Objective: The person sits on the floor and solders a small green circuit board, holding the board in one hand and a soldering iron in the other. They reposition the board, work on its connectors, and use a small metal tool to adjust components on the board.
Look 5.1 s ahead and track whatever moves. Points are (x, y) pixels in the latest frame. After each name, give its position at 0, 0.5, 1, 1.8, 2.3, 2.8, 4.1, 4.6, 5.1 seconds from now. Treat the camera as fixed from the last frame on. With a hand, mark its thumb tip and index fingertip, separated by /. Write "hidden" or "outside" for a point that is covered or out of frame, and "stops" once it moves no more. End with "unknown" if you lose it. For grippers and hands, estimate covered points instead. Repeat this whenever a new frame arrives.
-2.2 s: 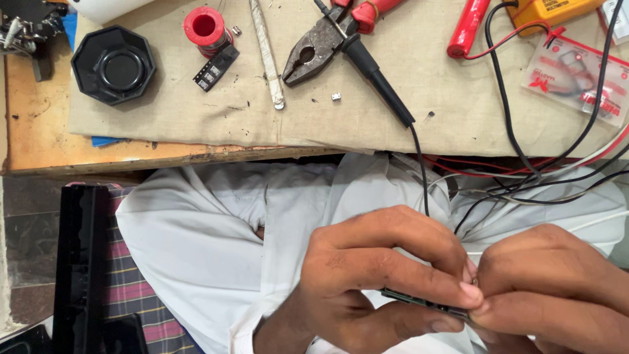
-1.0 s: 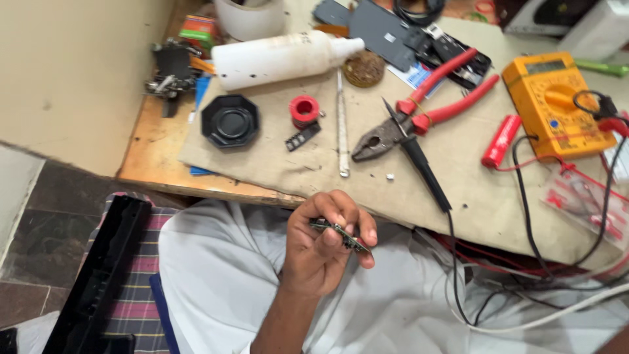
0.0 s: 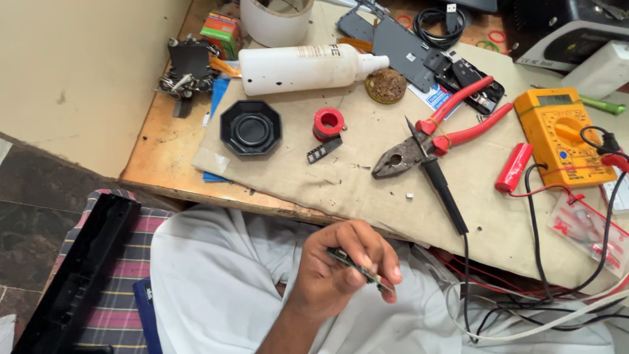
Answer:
small green circuit board: (360, 268) outside outside outside outside outside outside outside outside
metal tweezers with wrapped handle: (419, 273) outside outside outside outside outside hidden outside outside
left hand: (357, 275)/(364, 267) outside outside outside outside outside outside outside outside
right hand: (524, 200)/(532, 172) outside outside outside outside outside outside outside outside

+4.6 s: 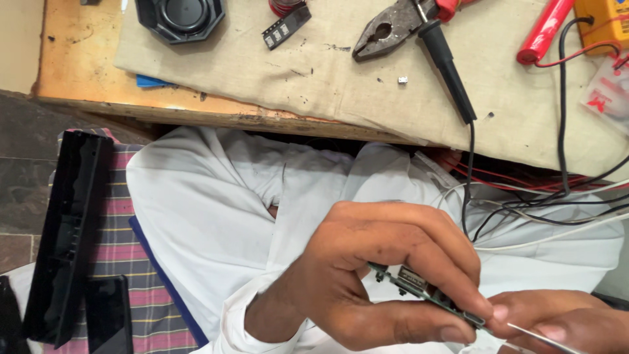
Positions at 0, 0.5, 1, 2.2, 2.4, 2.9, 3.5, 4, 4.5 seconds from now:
small green circuit board: (427, 294) (434, 280) (427, 260) (407, 247) (396, 243) (403, 256) (412, 265) (420, 268) (426, 279)
metal tweezers with wrapped handle: (550, 341) (612, 300) (613, 288) (621, 279) (610, 274) (559, 267) (554, 293) (555, 299) (551, 312)
tiny silver micro-USB connector: hidden hidden hidden (469, 229) (450, 216) (456, 230) (469, 244) (475, 251) (481, 264)
left hand: (464, 341)/(465, 305) (478, 316)/(477, 283) (466, 285)/(463, 253) (456, 235)/(456, 221) (437, 224)/(439, 219) (441, 236)/(436, 235) (456, 253)/(451, 248) (463, 258)/(454, 254) (469, 266)/(455, 268)
right hand: outside/(517, 334) (559, 329)/(538, 297) (532, 280)/(524, 257) (577, 224)/(506, 227) outside/(559, 233) (541, 283)/(574, 282) (565, 302)/(596, 285) (565, 306)/(600, 287) (569, 328)/(602, 303)

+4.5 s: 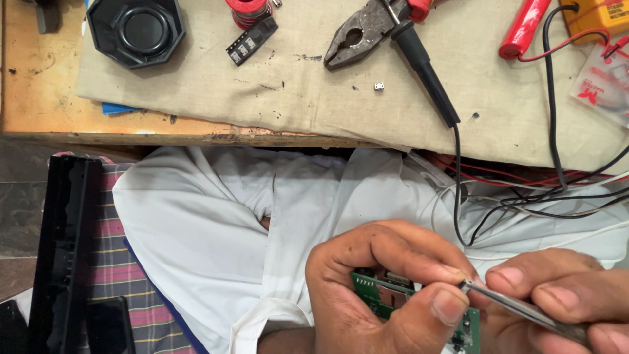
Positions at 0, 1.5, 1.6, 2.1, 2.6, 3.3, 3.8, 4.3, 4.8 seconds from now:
small green circuit board: (408, 304) (417, 303) (412, 297) (418, 309) (420, 316) (423, 318) (428, 312) (442, 319) (442, 307)
metal tweezers with wrapped handle: (550, 324) (573, 295) (571, 316) (556, 336) (549, 345) (555, 344) (551, 333) (549, 336) (549, 309)
tiny silver micro-USB connector: (465, 286) (478, 282) (468, 271) (474, 286) (481, 293) (479, 299) (482, 300) (493, 314) (496, 293)
left hand: (451, 291)/(440, 289) (462, 289)/(451, 287) (462, 278)/(447, 276) (467, 292)/(448, 290) (481, 297)/(455, 282) (473, 302)/(455, 284) (473, 302)/(459, 294) (495, 306)/(472, 299) (491, 293)/(472, 282)
right hand: (571, 339)/(603, 314) (620, 329)/(608, 293) (600, 336)/(603, 306) outside/(586, 331) (549, 342)/(533, 301) (581, 351)/(570, 319) (557, 352)/(584, 333) outside/(583, 341) (562, 325)/(579, 298)

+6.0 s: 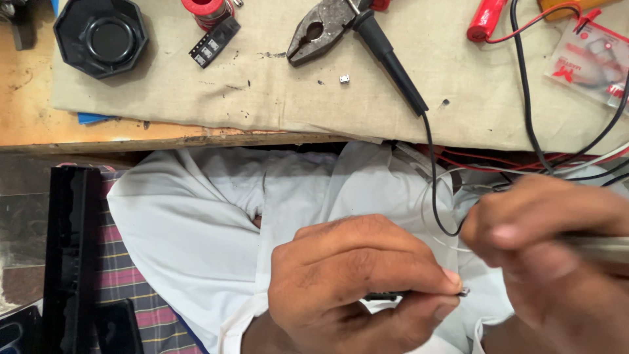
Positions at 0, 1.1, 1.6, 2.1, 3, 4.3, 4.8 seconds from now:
small green circuit board: (389, 296) hidden (384, 302) (386, 323) (426, 304) (414, 305) (422, 308)
metal tweezers with wrapped handle: (595, 250) (545, 249) (548, 250) (561, 345) hidden (575, 338) (573, 343)
tiny silver micro-USB connector: (463, 292) hidden (443, 275) (443, 311) hidden hidden hidden
left hand: (459, 293)/(443, 271) (435, 298)/(426, 271) (427, 297)/(404, 279) (410, 331)/(406, 316) (423, 352)/(423, 333) (456, 329)/(449, 296) (465, 323)/(455, 295)
right hand: (516, 260)/(497, 239) (452, 288)/(441, 278) (459, 276)/(446, 266) (447, 311)/(455, 286) (444, 331)/(455, 312) (479, 307)/(481, 289) (478, 304)/(491, 286)

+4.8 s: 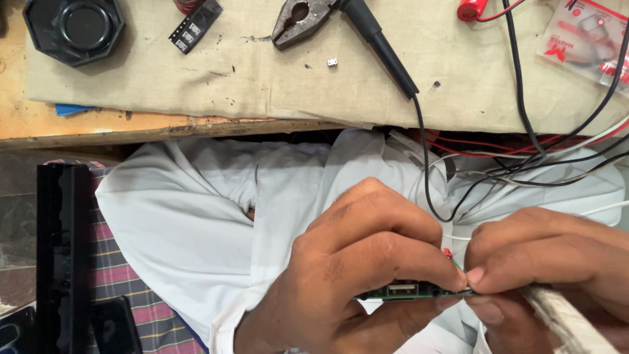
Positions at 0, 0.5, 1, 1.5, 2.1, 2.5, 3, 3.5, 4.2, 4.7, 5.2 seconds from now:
small green circuit board: (415, 292) (416, 284) (420, 265) (421, 267) (405, 264) (405, 261) (414, 272) (412, 263) (366, 290) (363, 302) (418, 287)
metal tweezers with wrapped handle: (565, 321) (562, 316) (573, 281) (579, 287) (565, 212) (559, 198) (568, 245) (568, 245) (507, 267) (501, 280) (529, 313)
tiny silver micro-USB connector: hidden (467, 283) (462, 266) (464, 271) (452, 248) (448, 238) (460, 267) (457, 264) (390, 270) (346, 274) hidden
left hand: (458, 304)/(446, 276) (455, 299)/(445, 274) (447, 284)/(442, 248) (443, 289)/(444, 255) (426, 257)/(437, 253) (419, 245)/(434, 241) (430, 291)/(431, 266) (436, 283)/(432, 258) (342, 259)/(362, 273) (343, 270)/(360, 282) (423, 296)/(421, 274)
right hand: (471, 286)/(483, 268) (473, 276)/(483, 262) (476, 273)/(481, 256) (478, 278)/(482, 266) (482, 259)/(468, 252) (485, 245)/(463, 248) (488, 272)/(476, 265) (483, 274)/(476, 260) (460, 274)/(455, 250) (456, 281)/(454, 260) (425, 311)/(444, 277)

